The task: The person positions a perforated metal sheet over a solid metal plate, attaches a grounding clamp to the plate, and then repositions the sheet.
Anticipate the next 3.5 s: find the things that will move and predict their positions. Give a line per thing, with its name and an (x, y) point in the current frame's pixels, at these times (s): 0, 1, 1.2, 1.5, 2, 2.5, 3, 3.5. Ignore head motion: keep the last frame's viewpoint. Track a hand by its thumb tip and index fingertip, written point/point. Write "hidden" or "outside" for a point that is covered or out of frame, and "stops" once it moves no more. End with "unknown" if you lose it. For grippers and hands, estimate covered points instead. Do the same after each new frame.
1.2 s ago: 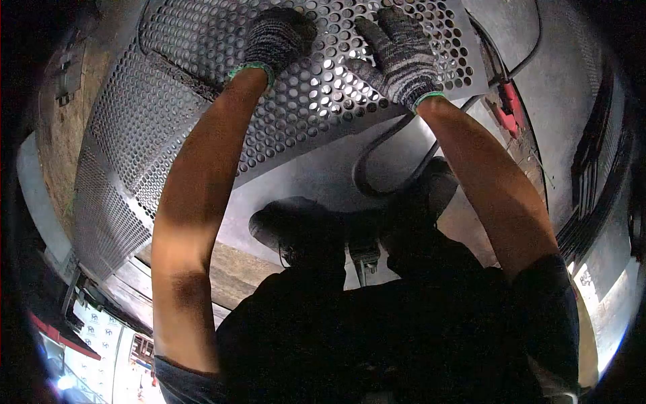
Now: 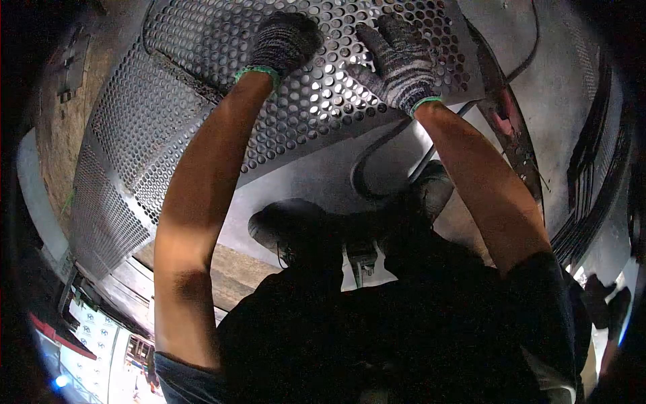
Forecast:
perforated metal sheet: (237, 99) (293, 69) (317, 66) (406, 166) (297, 128) (203, 139) (198, 151) (188, 133)
left hand: (316, 35)/(305, 31) (239, 144)/(244, 128) (237, 135)/(251, 124) (297, 120)/(317, 101) (358, 193)/(374, 168) (292, 216)/(286, 180) (253, 242)/(237, 217) (194, 198)/(171, 181)
right hand: (354, 66)/(365, 26) (543, 363)/(552, 352) (543, 357)/(549, 354) (537, 356)/(541, 360) (478, 282)/(488, 279) (313, 183)/(294, 163) (270, 148)/(260, 134) (224, 144)/(209, 126)

